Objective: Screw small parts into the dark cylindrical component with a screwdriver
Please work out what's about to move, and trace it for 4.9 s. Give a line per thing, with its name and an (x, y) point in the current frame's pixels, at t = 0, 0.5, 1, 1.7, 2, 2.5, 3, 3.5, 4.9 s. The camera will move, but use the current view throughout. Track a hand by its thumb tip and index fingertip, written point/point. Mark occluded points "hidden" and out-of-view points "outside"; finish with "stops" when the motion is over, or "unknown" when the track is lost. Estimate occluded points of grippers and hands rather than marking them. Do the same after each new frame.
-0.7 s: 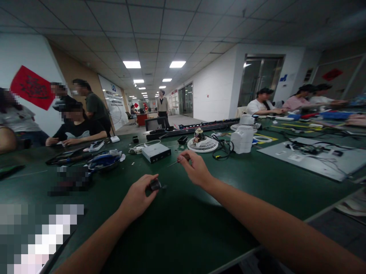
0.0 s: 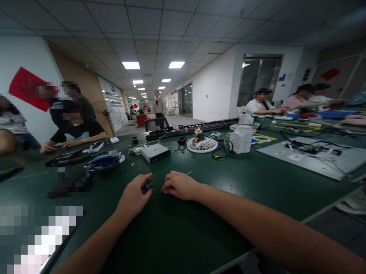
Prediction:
dark cylindrical component: (148, 186) (154, 189) (157, 193) (155, 195) (157, 194) (156, 194) (150, 186) (148, 184) (150, 190)
small red-handled screwdriver: (184, 175) (178, 174) (174, 182) (173, 181) (174, 182) (172, 183) (174, 168) (170, 169) (171, 171)
small round metal insert: hidden hidden (164, 190) (163, 193) (165, 192) (162, 193) (157, 182) (153, 180) (157, 185)
left hand: (150, 187)/(153, 175) (156, 193)/(160, 179) (161, 197)/(165, 184) (160, 200)/(167, 185) (160, 199)/(167, 184) (160, 199)/(167, 185) (155, 188)/(158, 175) (153, 187)/(153, 171) (156, 192)/(158, 177)
right hand: (165, 193)/(162, 192) (170, 181)/(168, 178) (164, 191)/(163, 190) (165, 193)/(167, 187) (168, 190)/(167, 188) (164, 195)/(166, 189) (173, 171)/(166, 167) (173, 165)/(170, 164) (174, 165)/(173, 167)

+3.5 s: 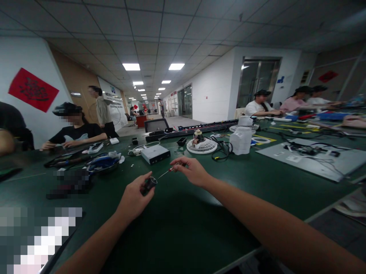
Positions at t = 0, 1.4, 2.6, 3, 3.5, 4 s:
dark cylindrical component: (148, 185) (151, 190) (147, 187) (148, 187) (151, 192) (153, 192)
small red-handled screwdriver: (170, 170) (172, 172) (172, 170) (186, 171) (173, 180) (174, 184)
small round metal insert: (154, 181) (158, 186) (167, 181) (168, 182) (163, 182) (160, 188)
left hand: (153, 187)/(153, 172) (156, 193)/(158, 178) (147, 190)/(153, 176) (153, 189)/(154, 177) (154, 195)/(155, 188) (159, 196)/(158, 188)
right hand: (173, 166)/(170, 164) (174, 166)/(173, 168) (173, 173)/(169, 174) (169, 183)/(168, 182) (167, 184)/(162, 184) (165, 188)/(159, 187)

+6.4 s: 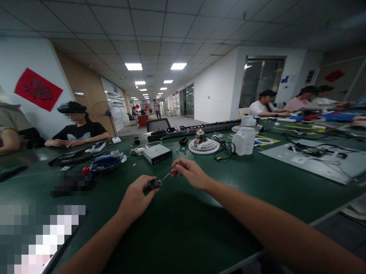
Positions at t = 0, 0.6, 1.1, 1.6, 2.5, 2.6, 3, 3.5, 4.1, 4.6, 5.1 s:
dark cylindrical component: (152, 186) (152, 187) (151, 186) (152, 187) (155, 191) (156, 192) (157, 193) (161, 197) (151, 185) stops
small red-handled screwdriver: (172, 172) (171, 172) (172, 169) (179, 177) (176, 181) (177, 183) (176, 184) (175, 184) (178, 168) (173, 171) (173, 172)
small round metal insert: (159, 183) (159, 183) (175, 185) (171, 186) (164, 186) (165, 189) (166, 190) (162, 187) (158, 182) stops
left hand: (156, 189)/(158, 180) (157, 190)/(159, 182) (156, 190)/(157, 181) (156, 190)/(157, 182) (159, 194)/(163, 186) (161, 197)/(164, 188) (163, 198)/(166, 188) (162, 200)/(169, 193) (156, 189)/(156, 180) stops
right hand: (175, 166)/(172, 167) (174, 167)/(172, 169) (175, 164)/(173, 166) (174, 183)/(174, 179) (168, 186)/(163, 185) (168, 188)/(163, 186) (168, 190)/(165, 190) (169, 194)/(169, 190) (174, 173)/(168, 164) (174, 170)/(176, 166) (174, 174)/(172, 171)

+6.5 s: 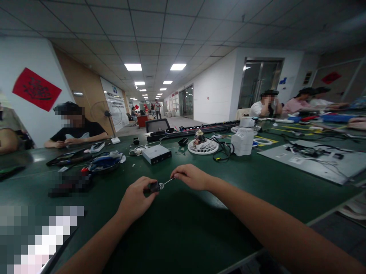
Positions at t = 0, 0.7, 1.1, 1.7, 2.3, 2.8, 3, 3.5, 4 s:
dark cylindrical component: (151, 189) (149, 186) (149, 187) (151, 188) (157, 195) stops
small red-handled screwdriver: (174, 178) (182, 165) (180, 178) (180, 180) (179, 181) (176, 182) stops
small round metal insert: (161, 186) (179, 188) (179, 188) (174, 190) (166, 190) (167, 193) (166, 191) stops
left hand: (156, 192)/(157, 183) (154, 189)/(154, 181) (154, 190)/(154, 182) (155, 192)/(157, 183) (163, 199)/(166, 188) (163, 200)/(168, 191) (162, 198)/(167, 187) stops
right hand: (175, 174)/(169, 178) (178, 162)/(178, 164) (176, 186)/(173, 182) (174, 194)/(172, 188) (169, 191)/(165, 190) (167, 195)/(168, 188) (168, 192)/(168, 188) stops

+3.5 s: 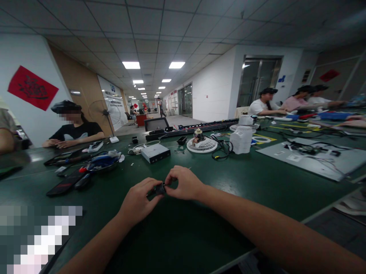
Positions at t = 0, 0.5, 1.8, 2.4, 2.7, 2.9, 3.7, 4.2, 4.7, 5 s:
dark cylindrical component: (156, 191) (157, 192) (149, 184) (150, 186) (151, 186) (150, 186) (150, 186) (152, 189) (155, 190) (155, 192)
small red-handled screwdriver: (174, 181) (174, 182) (171, 171) (173, 172) (173, 172) (173, 172) (185, 176) (175, 179) (175, 181) (176, 182)
small round metal insert: (164, 187) (165, 189) (155, 182) (157, 184) (159, 184) (158, 183) (169, 191) (167, 183) (164, 187) (164, 188)
left hand: (160, 195)/(163, 185) (161, 197)/(164, 187) (154, 188)/(154, 179) (156, 189)/(156, 180) (156, 190)/(158, 180) (155, 190)/(157, 181) (155, 189)/(156, 180) (157, 192)/(159, 183) (161, 195)/(163, 185) (161, 196)/(164, 185)
right hand: (166, 189)/(166, 186) (167, 189)/(167, 188) (173, 168)/(170, 169) (172, 169)/(171, 171) (172, 168)/(171, 171) (171, 169)/(171, 171) (169, 192)/(168, 184) (169, 185)/(165, 182) (166, 188)/(163, 187) (165, 190)/(163, 188)

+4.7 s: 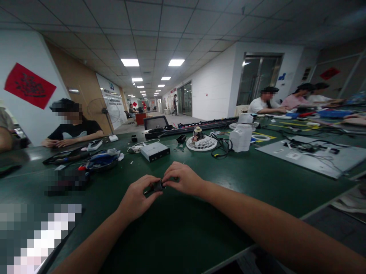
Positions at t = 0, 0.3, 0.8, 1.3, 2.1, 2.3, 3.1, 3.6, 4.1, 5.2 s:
dark cylindrical component: (153, 188) (154, 189) (158, 191) (154, 183) (148, 183) stops
small red-handled screwdriver: (174, 179) (175, 180) (174, 179) (174, 170) (169, 169) (170, 169) (171, 169) (170, 169) (170, 171) (176, 166)
small round metal insert: (162, 184) (162, 186) (165, 189) (161, 181) (155, 179) (155, 179) (155, 181) (155, 181) (156, 182) (159, 185)
left hand: (160, 192)/(162, 182) (160, 194)/(163, 183) (159, 195)/(165, 186) (158, 188)/(160, 179) (153, 185)/(153, 177) stops
right hand: (164, 186)/(162, 185) (164, 187)/(162, 186) (165, 190)/(167, 185) (170, 175)/(167, 168) (170, 165)/(168, 166) (170, 165)/(168, 167) (170, 164)/(170, 168) (170, 166)/(168, 169) (170, 167)/(169, 169) (174, 166)/(170, 169)

